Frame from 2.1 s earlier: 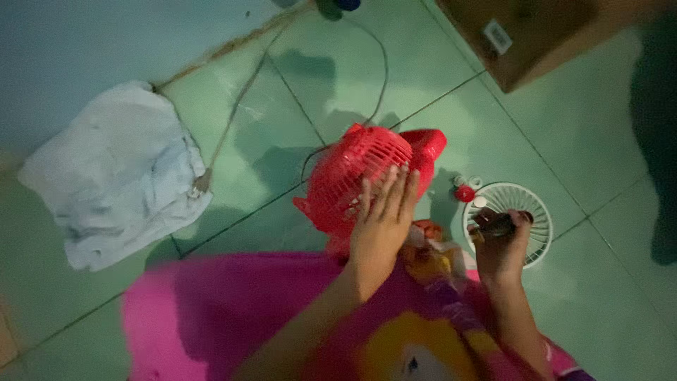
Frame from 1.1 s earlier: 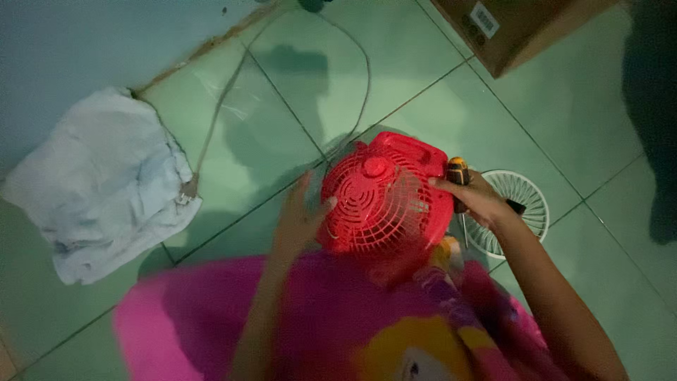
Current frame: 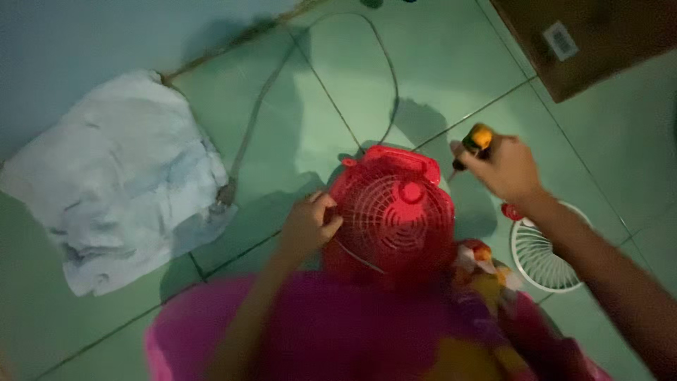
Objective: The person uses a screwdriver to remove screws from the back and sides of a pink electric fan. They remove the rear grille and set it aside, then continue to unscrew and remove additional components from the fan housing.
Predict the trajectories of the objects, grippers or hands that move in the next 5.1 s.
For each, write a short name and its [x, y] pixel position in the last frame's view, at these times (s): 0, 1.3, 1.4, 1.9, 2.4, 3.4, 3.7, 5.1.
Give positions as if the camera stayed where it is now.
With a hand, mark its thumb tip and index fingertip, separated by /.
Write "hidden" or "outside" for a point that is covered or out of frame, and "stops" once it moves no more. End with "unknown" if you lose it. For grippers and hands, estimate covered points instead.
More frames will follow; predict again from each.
pink electric fan: [389, 219] [404, 219] [405, 220] [406, 225] [401, 224] [402, 225] [401, 222] [392, 225]
black and yellow screwdriver: [469, 151] [378, 137] [378, 139] [372, 141] [368, 140] [362, 138] [368, 143] hidden
left hand: [341, 219]/[331, 202] [363, 187]/[359, 166] [364, 186]/[360, 167] [363, 188]/[359, 169] [358, 188]/[355, 168] [361, 189]/[358, 168] [361, 187]/[357, 165] [350, 174]/[354, 166]
right hand: [455, 151]/[478, 154] [371, 147]/[377, 138] [373, 148]/[378, 138] [351, 143]/[373, 140] [388, 153]/[357, 148] [364, 153]/[355, 133] [369, 137]/[381, 117] [345, 137]/[355, 112]

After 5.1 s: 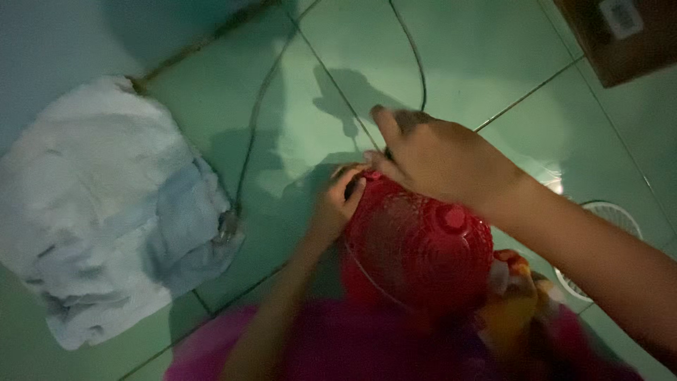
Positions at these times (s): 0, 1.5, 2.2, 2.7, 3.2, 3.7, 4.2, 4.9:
pink electric fan: [417, 243] [422, 251] [419, 246] [416, 241] [419, 243] [416, 242] [414, 242] [395, 228]
black and yellow screwdriver: hidden [373, 169] [379, 165] [382, 162] [380, 163] [378, 161] [389, 151] [570, 187]
left hand: [364, 180]/[367, 166] [363, 184]/[361, 173] [364, 184]/[360, 176] [367, 182]/[360, 174] [364, 183]/[362, 171] [362, 182]/[359, 171] [363, 181]/[359, 175] [351, 173]/[343, 170]
right hand: [370, 154]/[383, 116] [361, 185]/[361, 137] [365, 160]/[375, 137] [383, 152]/[410, 132] [387, 160]/[407, 133] [379, 157]/[391, 125] [380, 160]/[398, 141] [609, 199]/[617, 180]

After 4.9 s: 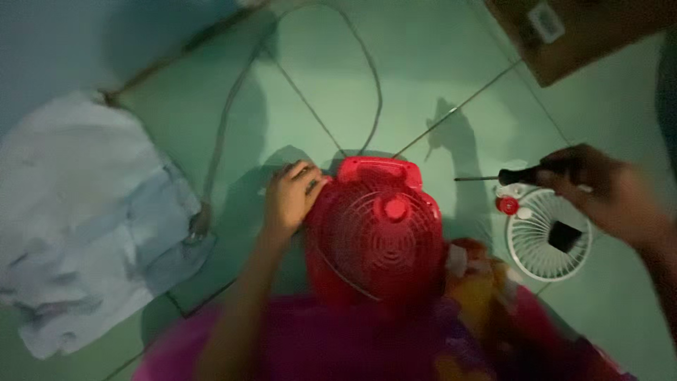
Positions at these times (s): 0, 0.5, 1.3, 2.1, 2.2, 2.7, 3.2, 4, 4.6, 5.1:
pink electric fan: [374, 233] [360, 232] [350, 219] [350, 219] [350, 219] [350, 219] [350, 219] [367, 217] [362, 210] [370, 198]
black and yellow screwdriver: [518, 176] [475, 217] [457, 227] [457, 227] [457, 227] [457, 227] [457, 227] [461, 221] [498, 238] [486, 231]
left hand: [323, 181]/[317, 179] [314, 173]/[302, 167] [510, 233]/[504, 220] [497, 198]/[500, 187] [498, 197]/[505, 182] [497, 188]/[503, 177] [492, 190]/[501, 174] [403, 263]/[386, 237] [411, 273]/[392, 230] [420, 259]/[406, 217]
right hand: [547, 181]/[554, 164] [488, 234]/[497, 224] [487, 251]/[498, 229] [523, 264]/[526, 249] [520, 263]/[525, 251] [523, 265]/[525, 250] [524, 266]/[528, 252] [461, 237]/[472, 220] [499, 251]/[511, 234] [483, 242]/[496, 225]

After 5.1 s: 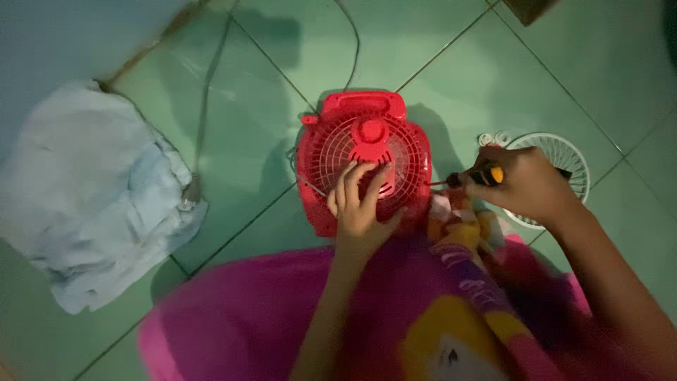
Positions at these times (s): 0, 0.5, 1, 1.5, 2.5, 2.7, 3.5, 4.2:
black and yellow screwdriver: [471, 178] [462, 174] [436, 171] [433, 169] [428, 166] [425, 152] [429, 159] [428, 167]
left hand: [407, 211]/[388, 168] [412, 208]/[389, 163] [409, 204]/[384, 162] [437, 185]/[426, 172] [445, 167]/[422, 148] [446, 169]/[419, 141] [443, 162]/[419, 138] [446, 170]/[419, 144]
right hand: [467, 188]/[481, 171] [449, 191]/[460, 171] [431, 185]/[431, 163] [422, 180]/[425, 154] [434, 161]/[445, 152] [422, 164]/[443, 142] [433, 147]/[461, 142] [431, 157]/[457, 144]

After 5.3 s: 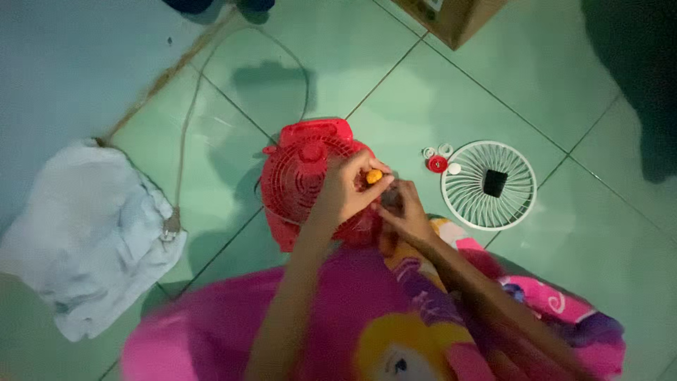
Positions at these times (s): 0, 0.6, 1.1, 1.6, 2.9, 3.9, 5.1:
pink electric fan: [315, 185] [315, 185] [315, 185] [315, 185] [315, 185] [299, 188] [307, 189]
black and yellow screwdriver: [373, 178] [366, 175] [360, 173] [386, 167] [382, 180] [368, 184] [366, 185]
left hand: [389, 180]/[377, 172] [396, 176]/[410, 171] [387, 173]/[366, 162] [387, 160]/[397, 162] [375, 177]/[388, 170] [381, 197]/[373, 173] [377, 199]/[362, 192]
right hand: [378, 209]/[389, 181] [367, 188]/[361, 179] [369, 197]/[377, 170] [388, 230]/[390, 222] [386, 199]/[402, 176] [383, 190]/[385, 183] [374, 203]/[392, 172]

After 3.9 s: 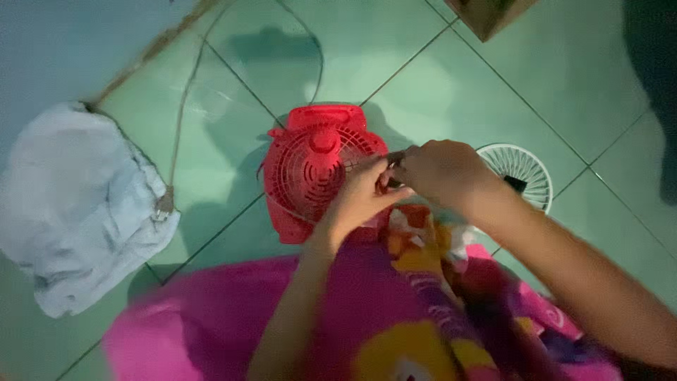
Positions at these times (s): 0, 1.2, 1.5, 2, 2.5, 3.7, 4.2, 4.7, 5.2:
pink electric fan: [324, 175] [328, 174] [325, 177] [325, 174] [327, 174] [325, 176] [327, 176] [334, 174] [333, 188]
black and yellow screwdriver: [396, 174] [393, 175] [394, 179] [397, 182] [377, 170] [393, 171] [389, 183] [414, 180] [428, 204]
left hand: [410, 189]/[402, 162] [401, 190]/[385, 181] [402, 193]/[385, 179] [406, 190]/[386, 178] [402, 192]/[395, 178] [395, 180]/[381, 170] [391, 203]/[377, 163] [363, 145]/[360, 129] [364, 135]/[348, 119]
right hand: [412, 182]/[414, 174] [401, 195]/[421, 162] [399, 191]/[428, 177] [401, 181]/[436, 173] [412, 191]/[377, 184] [406, 186]/[404, 169] [413, 207]/[384, 198] [403, 185]/[422, 162] [414, 210]/[425, 196]

